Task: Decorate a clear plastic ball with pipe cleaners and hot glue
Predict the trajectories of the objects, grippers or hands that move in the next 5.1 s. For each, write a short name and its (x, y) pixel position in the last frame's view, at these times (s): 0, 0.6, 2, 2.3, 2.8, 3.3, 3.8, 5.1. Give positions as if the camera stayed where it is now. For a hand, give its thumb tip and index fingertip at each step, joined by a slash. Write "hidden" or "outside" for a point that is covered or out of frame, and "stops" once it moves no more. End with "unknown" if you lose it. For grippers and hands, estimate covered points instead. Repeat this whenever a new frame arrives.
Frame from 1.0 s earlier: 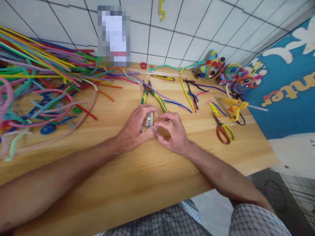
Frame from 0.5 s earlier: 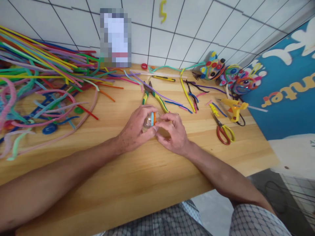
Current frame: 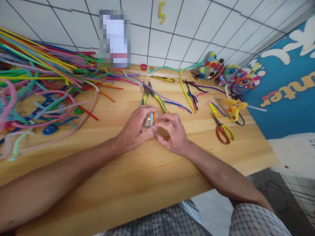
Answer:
small silver scissors: hidden hidden (169, 116) (171, 116) (171, 121) (170, 128) (167, 128) (167, 129)
right hand: (157, 131)/(153, 124) (155, 131)/(156, 119) (174, 118)/(172, 114) (177, 115)/(176, 112) (174, 120)/(175, 122) (164, 129)/(165, 130) (162, 129)/(163, 131) (161, 130)/(161, 133)

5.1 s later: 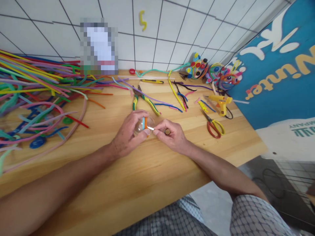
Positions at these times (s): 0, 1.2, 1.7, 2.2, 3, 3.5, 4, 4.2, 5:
small silver scissors: (158, 130) (158, 131) (158, 131) (158, 132) (169, 127) (176, 125) stops
right hand: (153, 131)/(153, 134) (154, 132)/(155, 136) (153, 132)/(155, 134) (154, 132)/(155, 136) (164, 120)/(165, 120) (148, 140)/(152, 117) (149, 137)/(149, 118) stops

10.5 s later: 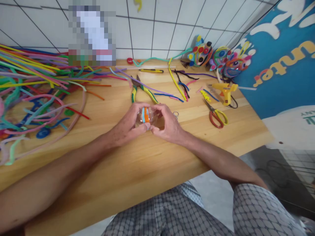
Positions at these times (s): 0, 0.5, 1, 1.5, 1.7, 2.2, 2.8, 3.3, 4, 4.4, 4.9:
clear plastic ball with blue and orange pipe cleaners: (146, 116) (146, 116) (146, 116) (145, 116) (145, 116) (147, 119) (150, 122) (152, 127) (144, 115) stops
left hand: (148, 125)/(150, 107) (149, 125)/(150, 107) (149, 125)/(150, 107) (149, 124)/(149, 107) (148, 124)/(149, 107) (151, 129)/(148, 107) (153, 133)/(150, 104) (150, 133)/(156, 108) (143, 104)/(150, 112) (143, 105)/(151, 112) (142, 105)/(147, 113)
right hand: (148, 127)/(149, 109) (147, 127)/(149, 109) (148, 128)/(149, 109) (147, 131)/(146, 109) (148, 130)/(147, 108) (149, 131)/(147, 108) (152, 132)/(149, 111) (152, 134)/(148, 111) (152, 123)/(155, 113) (151, 122)/(155, 113) (145, 125)/(150, 112)

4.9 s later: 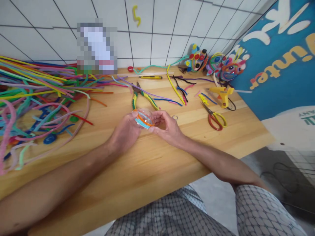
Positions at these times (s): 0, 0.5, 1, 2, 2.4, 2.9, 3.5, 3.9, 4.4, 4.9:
clear plastic ball with blue and orange pipe cleaners: (143, 120) (144, 121) (146, 124) (149, 128) (149, 129) (149, 128) (148, 128) (149, 130) (149, 131) (150, 127)
left hand: (142, 111)/(147, 118) (143, 116)/(143, 113) (151, 131)/(148, 114) (153, 137)/(153, 115) (154, 137)/(154, 119) (153, 135)/(152, 119) (152, 132)/(150, 118) (153, 134)/(151, 120) (152, 134)/(151, 121) (153, 131)/(152, 117)
right hand: (145, 130)/(150, 117) (145, 132)/(148, 116) (148, 140)/(146, 115) (152, 142)/(147, 123) (152, 141)/(147, 123) (151, 142)/(147, 121) (153, 140)/(146, 120) (153, 142)/(145, 123) (153, 143)/(146, 124) (155, 137)/(147, 121)

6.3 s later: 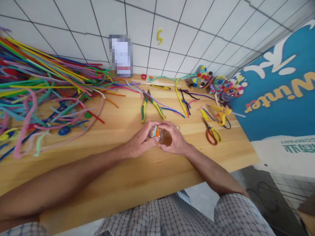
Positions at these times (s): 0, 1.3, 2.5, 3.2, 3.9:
clear plastic ball with blue and orange pipe cleaners: (156, 134) (151, 129) (154, 135) stops
left hand: (158, 138)/(160, 126) (150, 131)/(146, 119) (157, 143)/(157, 123) stops
right hand: (157, 144)/(157, 127) (149, 139)/(148, 121) (154, 144)/(153, 124) stops

